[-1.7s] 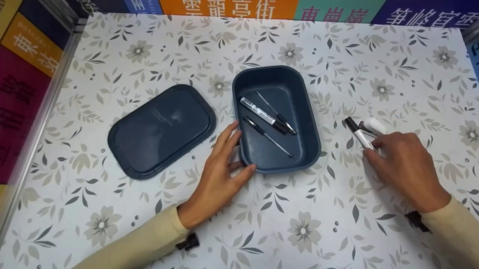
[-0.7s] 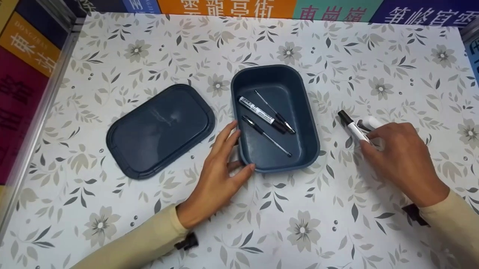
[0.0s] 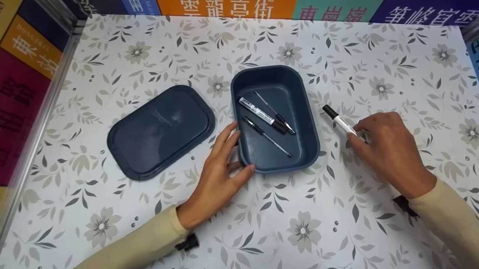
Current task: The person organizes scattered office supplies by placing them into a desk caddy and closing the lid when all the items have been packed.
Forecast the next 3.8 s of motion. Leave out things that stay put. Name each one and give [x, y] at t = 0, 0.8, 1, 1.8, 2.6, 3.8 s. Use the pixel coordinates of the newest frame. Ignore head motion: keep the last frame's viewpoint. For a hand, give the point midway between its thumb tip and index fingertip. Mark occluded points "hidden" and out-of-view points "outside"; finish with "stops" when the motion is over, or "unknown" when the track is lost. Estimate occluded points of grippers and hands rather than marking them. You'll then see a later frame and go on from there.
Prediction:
white marker with black cap: [342, 123] [323, 105] [315, 105] [294, 106] [280, 103] [267, 102]
right hand: [357, 132] [339, 113] [332, 111] [311, 108] [297, 104] [279, 103]

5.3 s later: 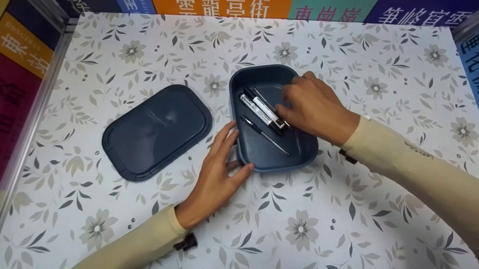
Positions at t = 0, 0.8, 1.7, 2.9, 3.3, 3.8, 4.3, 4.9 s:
small white stapler: hidden hidden hidden [369, 124] [367, 124] [365, 122] [358, 114] [347, 105]
right hand: [288, 101] [311, 101] [348, 105] [368, 118] [369, 121] [368, 119] [360, 112] [346, 104]

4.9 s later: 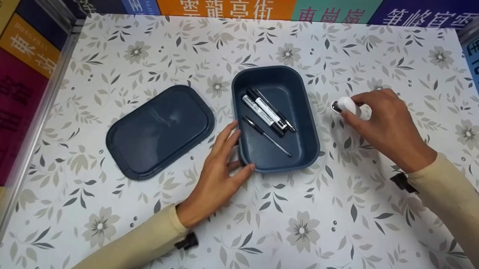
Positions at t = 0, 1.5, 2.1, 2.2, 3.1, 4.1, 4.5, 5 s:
small white stapler: [350, 107] [302, 95] [293, 96] [292, 96] [281, 97] stops
right hand: [349, 105] [307, 95] [295, 95] [294, 96] [291, 95] [288, 92] [291, 93] [290, 101]

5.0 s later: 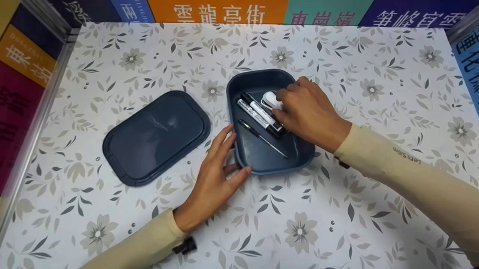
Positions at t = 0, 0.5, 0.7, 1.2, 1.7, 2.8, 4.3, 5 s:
dark blue plastic lid: [156, 138] [156, 138] [156, 138] [156, 138] [156, 138] [157, 138] [169, 139] [170, 140]
left hand: [248, 147] [249, 146] [246, 147] [232, 152] [205, 146] [132, 129] [132, 147] [137, 162]
right hand: [284, 104] [284, 110] [281, 115] [259, 134] [227, 175] [197, 181] [195, 179] [206, 165]

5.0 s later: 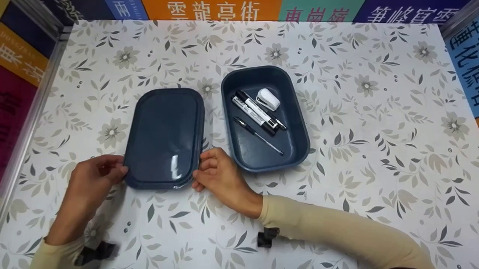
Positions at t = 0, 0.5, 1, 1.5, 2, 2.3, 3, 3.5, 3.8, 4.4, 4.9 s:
dark blue plastic lid: [165, 138] [167, 132] [187, 124] [210, 117] [233, 113] [248, 111] [272, 104] [277, 104] [284, 101] [286, 97] [268, 97]
left hand: [132, 160] [134, 158] [154, 159] [178, 156] [199, 153] [213, 151] [235, 144] [241, 144] [247, 143] [258, 123] [280, 105]
right hand: [201, 163] [206, 162] [232, 156] [259, 148] [283, 145] [297, 142] [322, 132] [330, 130] [337, 123] [336, 115] [317, 129]

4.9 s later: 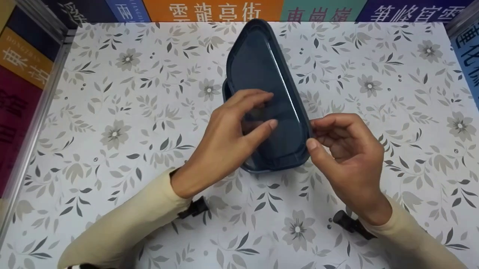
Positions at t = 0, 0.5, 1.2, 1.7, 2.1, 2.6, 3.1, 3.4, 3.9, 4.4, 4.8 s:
dark blue plastic lid: [268, 99] [266, 96] [251, 98] [245, 99] [249, 102] [259, 107] [266, 112] stops
left hand: [280, 106] [279, 93] [255, 95] [249, 97] [241, 96] [240, 102] [242, 108] [242, 108] [238, 110] [234, 113] [232, 114]
right hand: [318, 131] [294, 142] [270, 144] [266, 147] [282, 135] [304, 110] [307, 107] [306, 108] [312, 105] stops

